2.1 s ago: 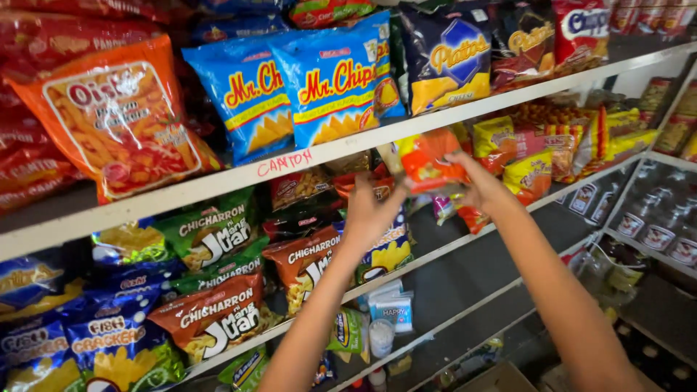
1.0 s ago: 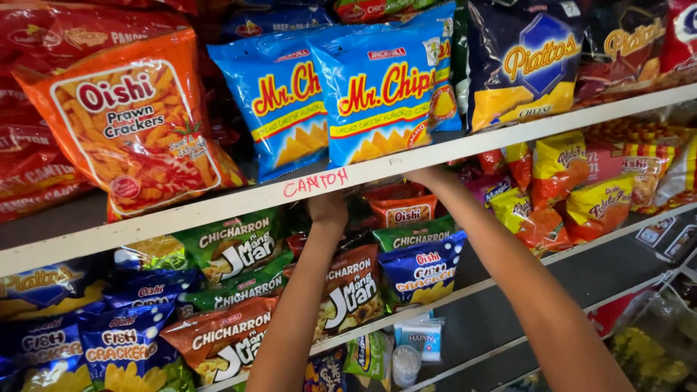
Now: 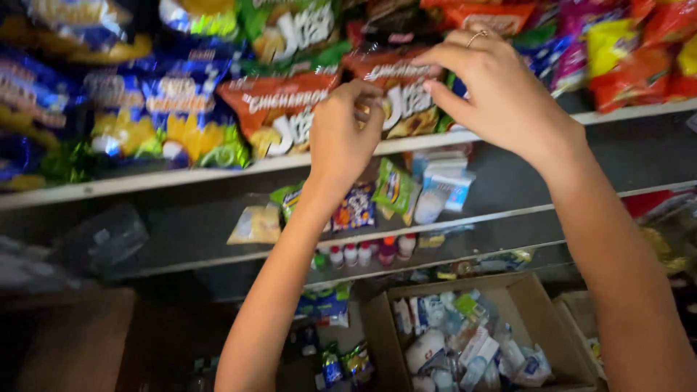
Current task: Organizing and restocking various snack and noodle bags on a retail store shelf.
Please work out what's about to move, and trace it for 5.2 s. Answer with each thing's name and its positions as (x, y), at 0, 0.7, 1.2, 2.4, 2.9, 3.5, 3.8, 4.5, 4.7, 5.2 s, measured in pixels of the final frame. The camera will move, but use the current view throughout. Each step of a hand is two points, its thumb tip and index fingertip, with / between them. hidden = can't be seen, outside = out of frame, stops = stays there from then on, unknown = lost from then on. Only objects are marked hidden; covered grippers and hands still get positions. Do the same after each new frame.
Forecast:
green Magic chips bag: (289, 199) (269, 225) (268, 213) (569, 102) (541, 40) (547, 52) (544, 37) (555, 60) stops
green Magic chips bag: (395, 189) (359, 201) (354, 195) (567, 86) (565, 1) (609, 22) stops
purple-blue Roller Coaster snack bag: (354, 207) (354, 207) (354, 207) (354, 207) (354, 207) (354, 207) (354, 207) (354, 207) (342, 206) (319, 225)
left hand: (378, 108)/(377, 95) (284, 240)/(269, 232) (284, 230)/(260, 229) (609, 154)/(581, 97) (470, 83)/(489, 34) (482, 104)/(499, 49) (486, 107)/(509, 56) (365, 216)/(354, 198) (327, 228)/(312, 230) (313, 224)/(312, 219)
right hand: (428, 88)/(419, 64) (375, 204)/(369, 183) (374, 220)/(373, 179) (570, 131)/(574, 80) (539, 70)/(561, 25) (549, 76)/(634, 22) (534, 77)/(541, 36) (400, 201)/(402, 190) (359, 206)/(374, 207) (334, 247)/(330, 234)

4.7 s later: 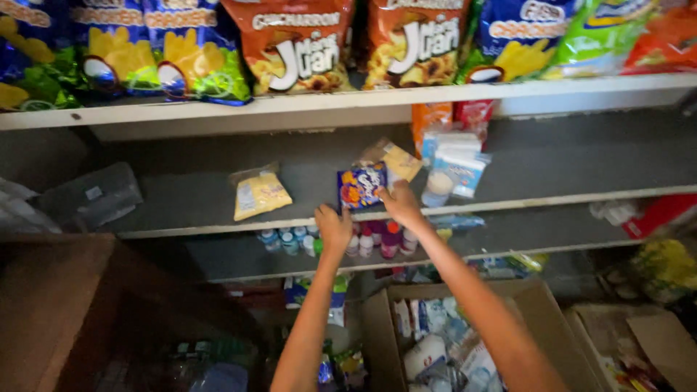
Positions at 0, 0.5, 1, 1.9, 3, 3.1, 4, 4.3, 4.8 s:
tan Potato Fries bag: (259, 193) (259, 193) (263, 197) (287, 174) (403, 344) (407, 347) (456, 228) (490, 68) outside
tan Potato Fries bag: (396, 161) (396, 161) (396, 161) (381, 166) (388, 284) (384, 292) (445, 132) outside outside
purple-blue Roller Coaster snack bag: (363, 186) (340, 197) (347, 192) (358, 224) stops
left hand: (345, 207)/(330, 208) (334, 197)/(333, 194) (297, 206)/(265, 191) (283, 191)/(277, 186) (392, 318)/(378, 226) (390, 310)/(365, 232) (442, 204)/(405, 156) (471, 7)/(433, 33) outside
right hand: (380, 189)/(394, 191) (352, 224)/(348, 212) (364, 192)/(364, 194) (398, 172)/(406, 160) (330, 244)/(360, 203) (321, 264)/(358, 214) (500, 162)/(459, 160) outside/(502, 11) outside

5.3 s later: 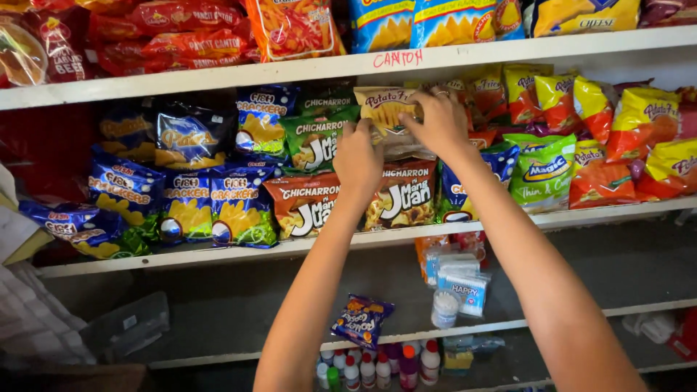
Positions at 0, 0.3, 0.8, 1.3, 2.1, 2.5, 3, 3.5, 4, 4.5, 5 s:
tan Potato Fries bag: (392, 144) (392, 143) (381, 129) (390, 126) (408, 121) stops
tan Potato Fries bag: (389, 114) (394, 110) (429, 104) (454, 116) (481, 113) stops
purple-blue Roller Coaster snack bag: (363, 320) (363, 320) (363, 320) (363, 320) (363, 320) (367, 318) (364, 305) (363, 313) outside outside outside
left hand: (382, 146)/(370, 124) (376, 149)/(367, 128) (409, 135)/(395, 107) (452, 166)/(438, 140) (410, 237)/(401, 215) (354, 334)/(335, 325) (352, 328)/(336, 319) (350, 341)/(336, 330) outside outside outside
right hand: (401, 117)/(410, 101) (404, 131)/(415, 91) (448, 106)/(469, 90) (482, 125)/(483, 107) (400, 216)/(396, 215) (375, 327)/(396, 321) (374, 312)/(386, 308) (379, 321)/(387, 312) outside outside outside

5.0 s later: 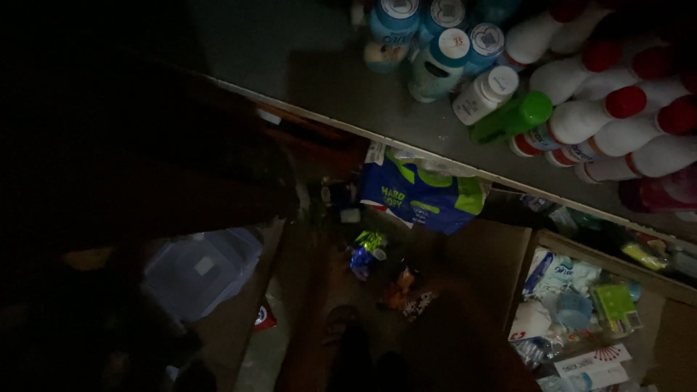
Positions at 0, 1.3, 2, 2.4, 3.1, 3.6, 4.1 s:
purple-blue Roller Coaster snack bag: (407, 292) outside hidden hidden hidden hidden hidden
blue Oishi Fish Crackers bag: (368, 253) outside hidden hidden hidden hidden hidden
left hand: (312, 318)/(303, 308) outside unknown
right hand: (402, 280)/(400, 249) outside unknown

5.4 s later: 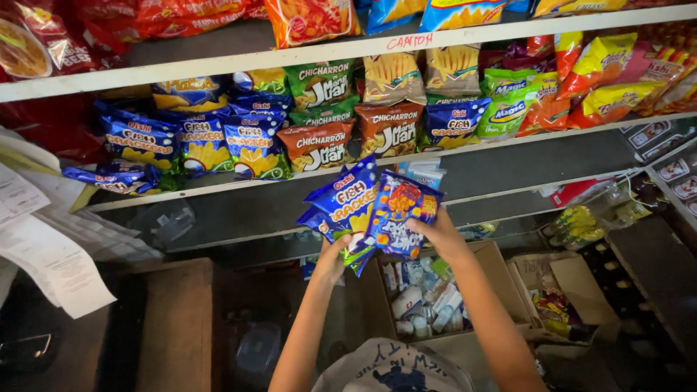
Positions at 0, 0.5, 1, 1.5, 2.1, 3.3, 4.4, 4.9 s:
purple-blue Roller Coaster snack bag: (403, 215) (458, 217) (452, 206) (396, 237) (386, 244) (624, 114) (572, 48) (519, 67)
blue Oishi Fish Crackers bag: (351, 200) (380, 213) (398, 199) (374, 219) (364, 221) (583, 107) (539, 51) hidden
blue Oishi Fish Crackers bag: (332, 231) (359, 235) (386, 235) (352, 211) (341, 199) (561, 70) (536, 38) hidden
left hand: (348, 237)/(345, 218) (380, 245)/(371, 226) (415, 244)/(395, 222) (376, 263)/(366, 234) (355, 231)/(329, 210) (567, 101)/(536, 77) (554, 45)/(531, 27) (533, 72)/(525, 38)
right hand: (409, 222)/(412, 198) (499, 198)/(498, 209) (463, 234)/(489, 211) (404, 264)/(413, 202) (397, 267)/(392, 218) (615, 130)/(594, 85) (542, 64)/(543, 57) (513, 60)/(515, 38)

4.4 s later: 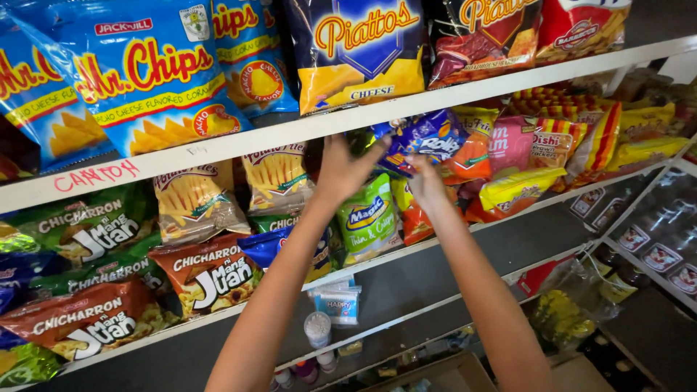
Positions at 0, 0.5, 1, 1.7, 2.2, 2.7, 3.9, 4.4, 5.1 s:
purple-blue Roller Coaster snack bag: (432, 139) (377, 168) (385, 174) (367, 157) (354, 166) (364, 167) (370, 195) stops
blue Oishi Fish Crackers bag: (399, 147) hidden hidden hidden (327, 172) (331, 175) (340, 172) hidden hidden
yellow-topped orange Potato Fries bag: (516, 193) (516, 193) (516, 193) (516, 193) (519, 203) (464, 159) (468, 208) hidden hidden
round clear tub of cotton buds: (317, 329) (317, 329) (317, 329) (317, 329) (317, 329) (317, 329) (317, 329) (295, 342) (298, 340)
bunch of blue and white Happy packets: (338, 303) (338, 303) (338, 303) (338, 303) (338, 303) (338, 303) (338, 303) (322, 311) (327, 312)
left hand: (382, 140)/(359, 123) (375, 174)/(346, 135) (405, 203)/(360, 141) (401, 227)/(358, 146) (420, 236)/(380, 154) (416, 238)/(386, 163) (374, 346)/(369, 335) (312, 357)/(273, 326) (311, 358)/(290, 308)
right hand: (411, 160)/(412, 152) (367, 161)/(370, 137) (381, 140)/(413, 112) (373, 146)/(381, 119) (538, 194)/(584, 189) (455, 188)/(490, 157) (396, 308)/(401, 293) (321, 324)/(334, 279) (322, 329)/(325, 296)

